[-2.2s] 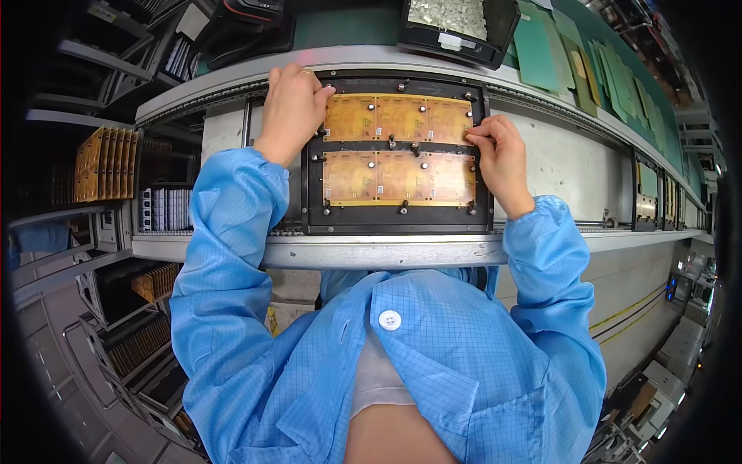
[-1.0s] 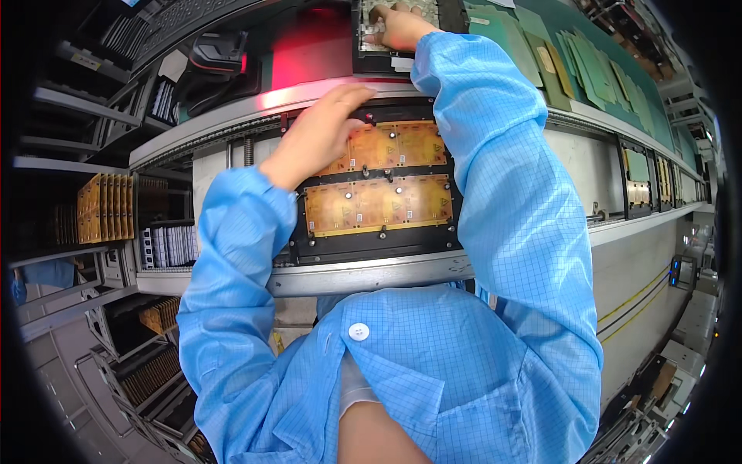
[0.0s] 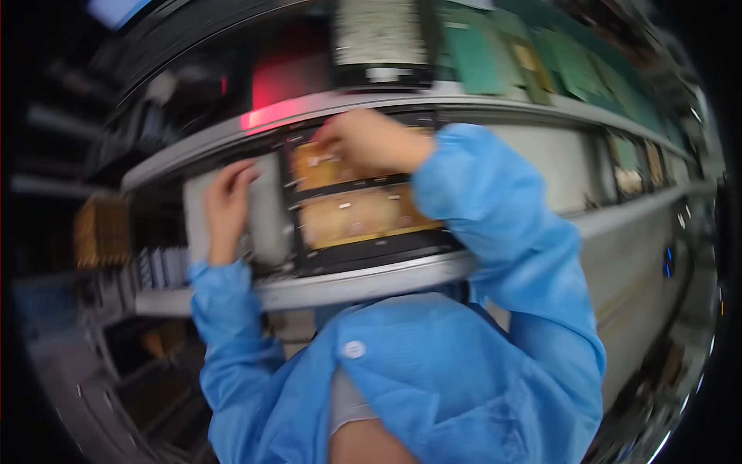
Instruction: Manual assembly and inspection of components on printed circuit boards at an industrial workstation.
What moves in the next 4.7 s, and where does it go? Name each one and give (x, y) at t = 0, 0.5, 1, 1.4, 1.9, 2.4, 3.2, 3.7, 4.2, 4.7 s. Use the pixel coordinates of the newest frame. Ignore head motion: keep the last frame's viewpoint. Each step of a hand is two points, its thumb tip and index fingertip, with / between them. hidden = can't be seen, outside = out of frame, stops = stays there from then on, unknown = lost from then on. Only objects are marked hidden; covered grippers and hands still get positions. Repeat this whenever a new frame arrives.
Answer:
handful of small white connectors: hidden (359, 154) (359, 154) (365, 152) (338, 199) stops
left hand: (244, 170)/(248, 162) (318, 164)/(318, 151) (314, 154)/(317, 154) (359, 161)/(359, 156) (320, 154)/(326, 148) (327, 149)/(331, 140) (363, 132)/(365, 124) (356, 135)/(359, 129) (350, 139)/(355, 132) (335, 182)/(340, 170)
right hand: (342, 154)/(321, 145) (432, 119)/(418, 127) (403, 62)/(402, 43) (413, 153)/(410, 144) (426, 127)/(418, 119) (424, 126)/(416, 117) (366, 191)/(356, 178) (469, 143)/(462, 130) (444, 163)/(438, 155) (439, 169)/(432, 163)

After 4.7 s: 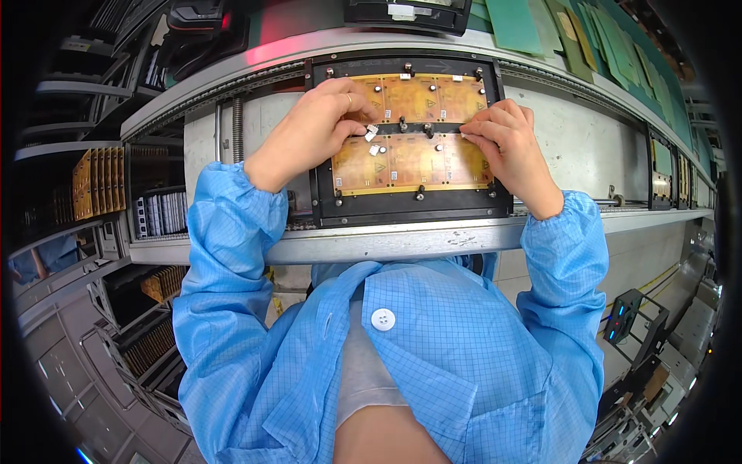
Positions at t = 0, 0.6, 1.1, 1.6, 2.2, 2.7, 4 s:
left hand: (363, 127)/(370, 115) (359, 103)/(358, 97) (337, 89)/(341, 81) (357, 79)/(360, 71) (358, 81)/(358, 73) (352, 103)/(346, 92) (388, 135)/(394, 127)
right hand: (476, 137)/(470, 129) (475, 135)/(471, 126) (461, 135)/(454, 121) (403, 136)/(388, 131) (462, 118)/(455, 103) (447, 132)/(441, 119) outside

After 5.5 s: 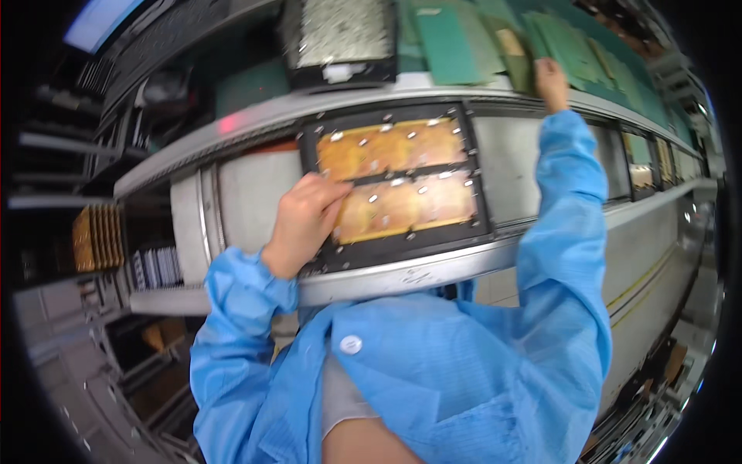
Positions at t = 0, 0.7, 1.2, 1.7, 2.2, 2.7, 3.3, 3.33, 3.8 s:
olive-green rectangular plate: (540, 52) (533, 113) (506, 130) (496, 136) (485, 138) (478, 138) (376, 159) (376, 160) (384, 151)
left hand: (338, 200)/(345, 189) (344, 193)/(350, 181) (345, 185)/(347, 175) (345, 187)/(349, 175) (347, 190)/(352, 179) (337, 189)/(340, 179) (340, 212)/(357, 189) (339, 211)/(356, 189) (292, 243)/(294, 229)
right hand: (532, 56)/(537, 55) (552, 154)/(531, 121) (516, 178)/(505, 142) (503, 187)/(495, 150) (490, 196)/(484, 154) (475, 203)/(473, 156) (373, 208)/(373, 169) (373, 207)/(375, 169) (381, 192)/(386, 153)

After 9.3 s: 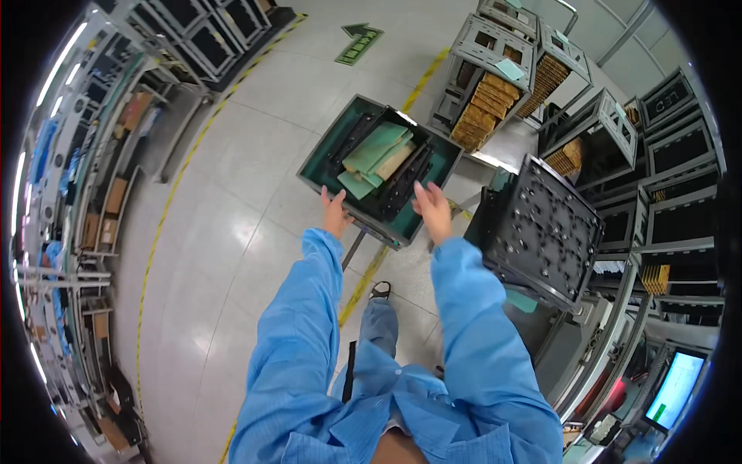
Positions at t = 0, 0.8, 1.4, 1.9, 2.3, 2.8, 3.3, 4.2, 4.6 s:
black plastic bin: (380, 159) (424, 276) (557, 451) outside outside outside (521, 359) hidden hidden
stack of green and tan plates: (376, 159) (425, 278) (565, 454) (573, 461) stops
empty black carrier pallet: hidden (374, 332) (374, 332) (374, 332) (374, 332) (374, 332) (374, 332) (289, 412) (343, 445)
left hand: (345, 192)/(330, 190) (336, 310)/(338, 291) (522, 446)/(542, 427) outside outside (535, 439)/(530, 446) (335, 365)/(330, 361) (302, 420)/(304, 414) outside/(318, 452)
right hand: (420, 191)/(429, 188) (448, 298)/(459, 275) (544, 463)/(546, 462) (566, 463)/(566, 463) outside outside (532, 368)/(542, 364) (325, 383)/(333, 360) (349, 417)/(349, 395)

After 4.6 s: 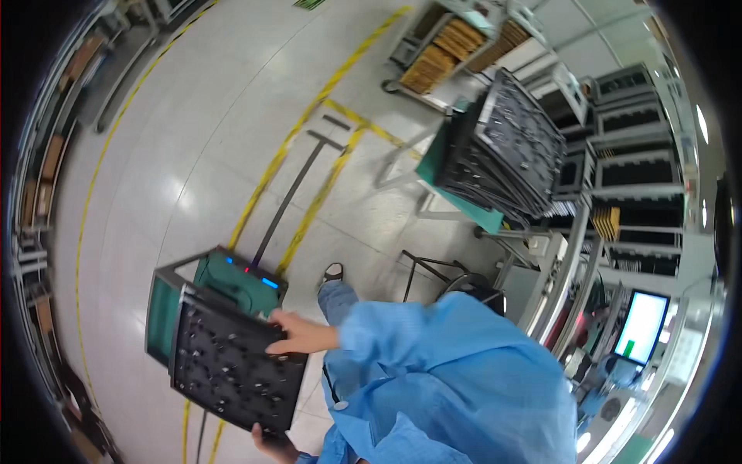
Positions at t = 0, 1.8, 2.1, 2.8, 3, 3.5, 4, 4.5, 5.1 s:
black carrier pallet with orange circuit boards: (531, 368) (531, 368) (531, 368) (531, 368) (531, 368) (531, 368) (531, 368) (531, 368) (502, 389)
tan rectangular plate: (518, 376) (518, 376) (518, 376) (518, 376) (518, 376) (495, 397) (494, 397) (493, 398) (468, 402)
left hand: (252, 426)/(248, 409) (309, 288)/(306, 283) (332, 353)/(324, 351) (422, 178)/(412, 178) (463, 270)/(460, 268) (506, 310)/(507, 310) (483, 367)/(498, 370) (486, 370)/(501, 374) (489, 348)/(490, 355)
right hand: (267, 351)/(268, 325) (455, 316)/(449, 315) (433, 391)/(434, 390) (440, 388)/(436, 391) (436, 398)/(424, 401) (472, 390)/(472, 399) (486, 386)/(493, 385) (486, 395)/(497, 388) (458, 438)/(465, 442)

